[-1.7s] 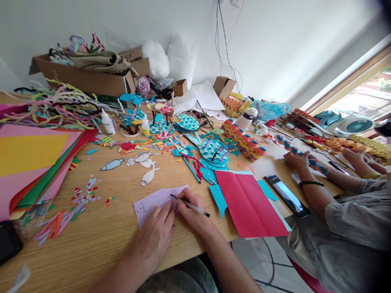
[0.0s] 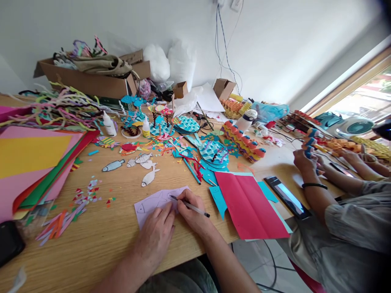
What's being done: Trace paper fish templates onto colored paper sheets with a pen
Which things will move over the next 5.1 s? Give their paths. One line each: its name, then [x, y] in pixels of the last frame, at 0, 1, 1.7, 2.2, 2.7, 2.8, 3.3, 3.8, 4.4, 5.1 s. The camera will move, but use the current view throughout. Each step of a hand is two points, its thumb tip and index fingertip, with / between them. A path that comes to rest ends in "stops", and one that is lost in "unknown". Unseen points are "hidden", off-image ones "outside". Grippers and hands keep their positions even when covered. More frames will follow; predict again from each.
gray pen with black tip: [191, 206] [189, 207] [189, 207] [189, 206] [188, 207] [188, 207] [192, 205] [189, 206] [188, 206] [201, 201]
right hand: [180, 203]/[178, 203] [177, 203]/[175, 202] [178, 204]/[175, 203] [178, 203]/[175, 203] [178, 204]/[174, 203] [178, 204]/[175, 203] [180, 202]/[178, 203] [178, 204]/[175, 202] [178, 204]/[174, 203] [190, 196]/[189, 196]

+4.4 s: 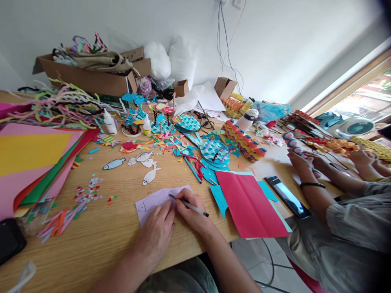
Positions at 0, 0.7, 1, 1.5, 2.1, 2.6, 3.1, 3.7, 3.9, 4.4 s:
gray pen with black tip: [189, 205] [203, 200] [204, 200] [197, 203] [203, 203] [198, 204] stops
left hand: [167, 220]/[176, 208] [168, 219]/[176, 210] [168, 219]/[180, 206] [173, 210]/[179, 209] [173, 209]/[181, 202] stops
right hand: [179, 202]/[175, 202] [191, 195]/[190, 195] [192, 196]/[190, 194] [188, 198]/[184, 198] [191, 194]/[188, 193] [187, 198]/[184, 199] stops

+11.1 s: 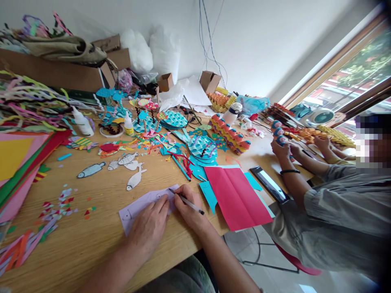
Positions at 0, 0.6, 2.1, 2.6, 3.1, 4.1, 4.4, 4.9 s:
gray pen with black tip: [186, 201] [187, 201] [190, 199] [193, 200] [192, 213] [188, 215] stops
left hand: [163, 213]/[169, 202] [162, 213]/[169, 202] [162, 213]/[170, 203] [153, 211]/[165, 211] [161, 227]/[168, 211] stops
right hand: [177, 197]/[174, 197] [177, 197]/[175, 198] [180, 195]/[178, 196] [184, 194]/[181, 194] [180, 208]/[177, 207] stops

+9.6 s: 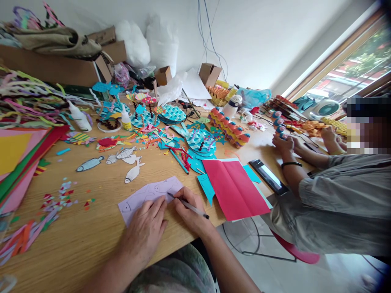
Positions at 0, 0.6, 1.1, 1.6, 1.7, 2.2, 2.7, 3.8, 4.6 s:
gray pen with black tip: [188, 204] [191, 204] [199, 204] [191, 204] [189, 204] [188, 195] [186, 192] [198, 206] [266, 186]
lavender paper with fish outlines: [151, 199] [151, 199] [151, 203] [150, 203] [150, 202] [152, 202] [152, 200] [159, 195] [230, 181]
left hand: [162, 216]/[168, 202] [162, 215]/[169, 202] [176, 245]/[177, 252] [151, 246]/[160, 249] [139, 241]/[150, 237] [131, 228]/[138, 208] [130, 222]/[135, 201] [124, 220]/[125, 200] [123, 221]/[127, 203]
right hand: [177, 200]/[174, 201] [179, 198]/[177, 197] [188, 193]/[186, 193] [181, 193]/[176, 193] [179, 194]/[173, 194] [180, 191]/[181, 182] [179, 193]/[181, 180] [194, 190]/[192, 187] [255, 179]/[257, 177]

